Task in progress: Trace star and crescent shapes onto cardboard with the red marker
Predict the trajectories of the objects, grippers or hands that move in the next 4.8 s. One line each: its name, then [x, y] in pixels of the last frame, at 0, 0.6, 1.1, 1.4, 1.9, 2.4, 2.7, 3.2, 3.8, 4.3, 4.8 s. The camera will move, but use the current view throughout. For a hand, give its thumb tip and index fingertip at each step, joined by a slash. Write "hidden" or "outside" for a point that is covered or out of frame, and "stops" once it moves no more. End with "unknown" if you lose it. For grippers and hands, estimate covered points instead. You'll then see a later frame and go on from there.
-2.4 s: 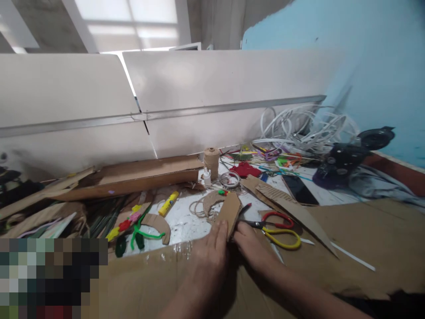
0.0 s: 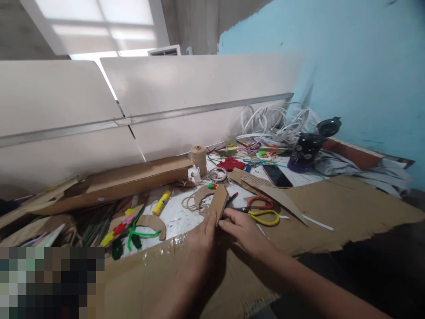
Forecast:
left hand: [213, 235]/[215, 212] [212, 234]/[216, 213] [214, 232]/[216, 210] [214, 228]/[217, 211] [216, 228]/[220, 214] [207, 220]/[216, 210] [218, 230]/[219, 212] [215, 231]/[218, 215] [213, 226]/[216, 209] [209, 227]/[216, 210] [214, 227]/[218, 209]

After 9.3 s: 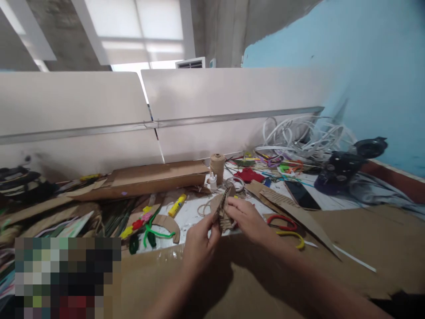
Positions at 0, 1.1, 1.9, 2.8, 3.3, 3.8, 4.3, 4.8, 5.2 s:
brown corrugated cardboard piece: [224, 210] [217, 209] [211, 215] [213, 209] [215, 202] [215, 208] stops
left hand: [219, 225]/[221, 222] [214, 219]/[214, 231] unknown
right hand: [223, 206]/[227, 217] [216, 224]/[215, 229] [217, 212]/[216, 214] [224, 201]/[222, 188] [227, 197]/[229, 190] [214, 210]/[211, 213] [213, 223]/[210, 228] [214, 222]/[216, 229] [215, 220]/[216, 224]

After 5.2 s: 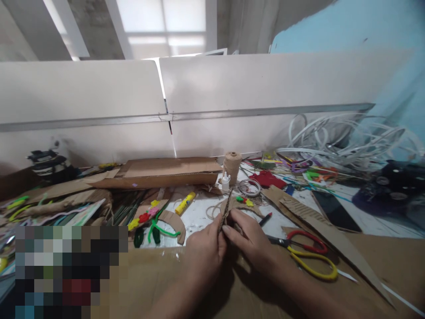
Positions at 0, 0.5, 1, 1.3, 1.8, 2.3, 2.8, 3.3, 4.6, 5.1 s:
left hand: [217, 232]/[220, 215] [221, 234]/[222, 217] [218, 234]/[222, 216] [221, 232]/[226, 207] [221, 228]/[227, 209] [223, 235]/[228, 213] [224, 235]/[227, 215] [222, 230]/[223, 212] [219, 232]/[225, 212] [223, 230]/[229, 213]
right hand: [224, 226]/[226, 231] [230, 226]/[231, 237] [229, 221]/[233, 232] [229, 218]/[224, 222] [229, 220]/[223, 223] [230, 241]/[228, 241] [231, 237]/[227, 233] [225, 232]/[221, 238] [225, 231]/[223, 240] [228, 228]/[223, 235]

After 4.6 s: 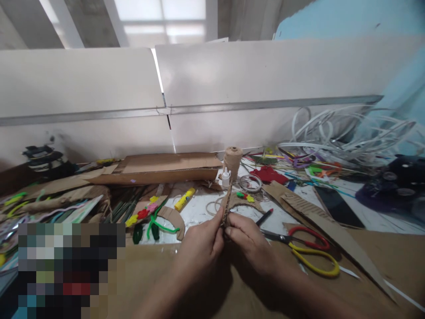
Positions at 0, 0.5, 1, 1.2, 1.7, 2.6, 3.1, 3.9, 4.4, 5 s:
brown corrugated cardboard piece: [226, 210] [229, 211] [227, 213] [226, 211] [227, 210] [232, 209] [233, 211] [231, 210] [231, 214] [233, 220]
left hand: [219, 229]/[225, 208] [222, 227]/[229, 209] [220, 222]/[231, 213] [220, 220]/[231, 215] [220, 220]/[231, 219] [228, 224]/[239, 221] [224, 224]/[230, 234] [221, 220]/[227, 228] [223, 222]/[226, 231] [225, 226]/[227, 237]
right hand: [225, 228]/[223, 237] [228, 225]/[223, 232] [226, 220]/[226, 226] [226, 223]/[229, 227] [225, 224]/[230, 229] [232, 223]/[237, 232] [231, 221]/[237, 231] [226, 215]/[235, 228] [227, 215]/[228, 227] [227, 217]/[230, 228]

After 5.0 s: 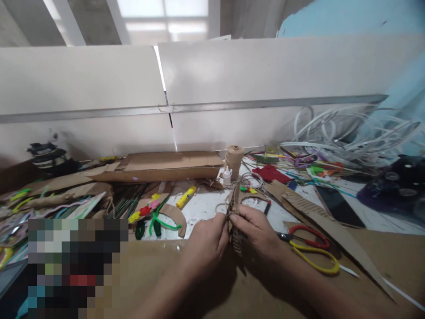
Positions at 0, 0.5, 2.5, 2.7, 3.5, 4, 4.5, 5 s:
brown corrugated cardboard piece: [234, 217] [234, 215] [228, 214] [227, 214] [227, 216] [229, 213] [223, 213] [221, 207]
left hand: [226, 223]/[228, 234] [224, 219]/[226, 232] [225, 215]/[227, 228] [224, 216]/[223, 230] [220, 213]/[223, 226] [218, 212]/[209, 207] [220, 217]/[208, 201] [202, 198]/[209, 198]
right hand: [228, 214]/[231, 225] [226, 213]/[232, 224] [221, 225]/[225, 241] [220, 225]/[225, 241] [225, 222]/[230, 233] [238, 201]/[226, 202] [230, 205]/[229, 212] [229, 218]/[225, 207]

